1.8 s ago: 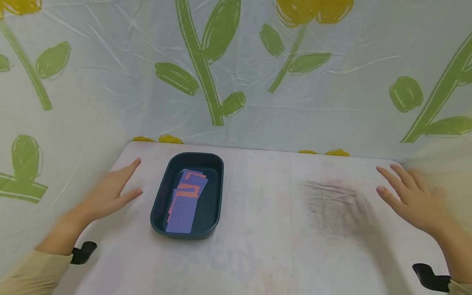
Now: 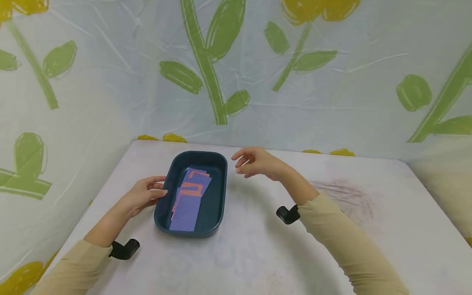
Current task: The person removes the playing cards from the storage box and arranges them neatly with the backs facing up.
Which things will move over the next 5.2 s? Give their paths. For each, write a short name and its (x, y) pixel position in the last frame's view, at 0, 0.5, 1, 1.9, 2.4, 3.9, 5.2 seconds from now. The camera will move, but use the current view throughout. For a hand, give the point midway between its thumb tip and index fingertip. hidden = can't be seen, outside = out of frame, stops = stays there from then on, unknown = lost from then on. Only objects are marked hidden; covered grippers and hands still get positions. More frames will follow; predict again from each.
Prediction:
blue-backed playing card: (185, 213) (185, 213) (185, 213) (184, 213) (185, 214) (182, 212) (205, 192)
right hand: (242, 166) (212, 176) (194, 180) (195, 202) (194, 202) (187, 202) (212, 174)

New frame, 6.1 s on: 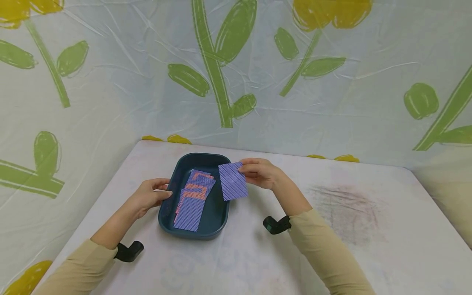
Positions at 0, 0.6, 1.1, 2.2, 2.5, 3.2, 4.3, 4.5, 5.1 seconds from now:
blue-backed playing card: (233, 181) (247, 176) (252, 173) (252, 167) stops
right hand: (247, 166) (263, 165) (268, 165) (268, 161) (268, 162) (261, 157) (209, 180) (203, 186) (196, 204)

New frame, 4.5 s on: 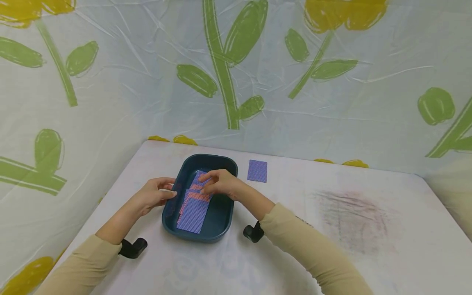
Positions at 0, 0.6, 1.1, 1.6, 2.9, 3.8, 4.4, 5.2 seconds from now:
blue-backed playing card: (193, 216) (193, 216) (191, 218) (190, 218) (195, 200) (227, 174) (255, 168) (282, 168)
right hand: (209, 188) (201, 206) (204, 214) (200, 214) (209, 193) (241, 167) (270, 163) (297, 163)

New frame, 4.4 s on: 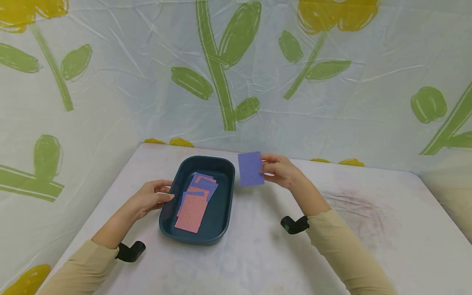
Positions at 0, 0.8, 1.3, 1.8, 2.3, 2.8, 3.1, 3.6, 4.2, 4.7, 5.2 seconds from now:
blue-backed playing card: (251, 169) (278, 168) (282, 174) (280, 175) (277, 173) stops
right hand: (266, 163) (294, 163) (297, 169) (296, 173) (293, 172) (291, 172) (289, 169) (268, 161) (234, 163) (213, 180) (202, 200)

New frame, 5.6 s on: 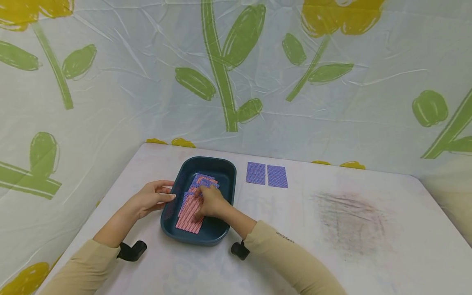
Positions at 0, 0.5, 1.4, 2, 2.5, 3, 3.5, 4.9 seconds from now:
red-backed playing card: (191, 215) (190, 217) (188, 219) (187, 207) (198, 194) (220, 179) (248, 169) (298, 176)
right hand: (201, 209) (203, 216) (201, 213) (202, 201) (215, 183) (238, 170) (266, 162) (315, 169)

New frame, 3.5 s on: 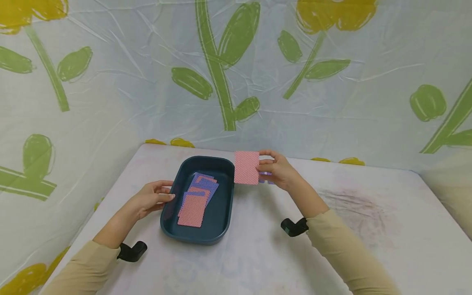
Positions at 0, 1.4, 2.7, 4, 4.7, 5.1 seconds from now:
red-backed playing card: (246, 167) (297, 174) stops
right hand: (265, 160) (314, 167) (314, 170) (264, 160) (226, 177) (209, 192)

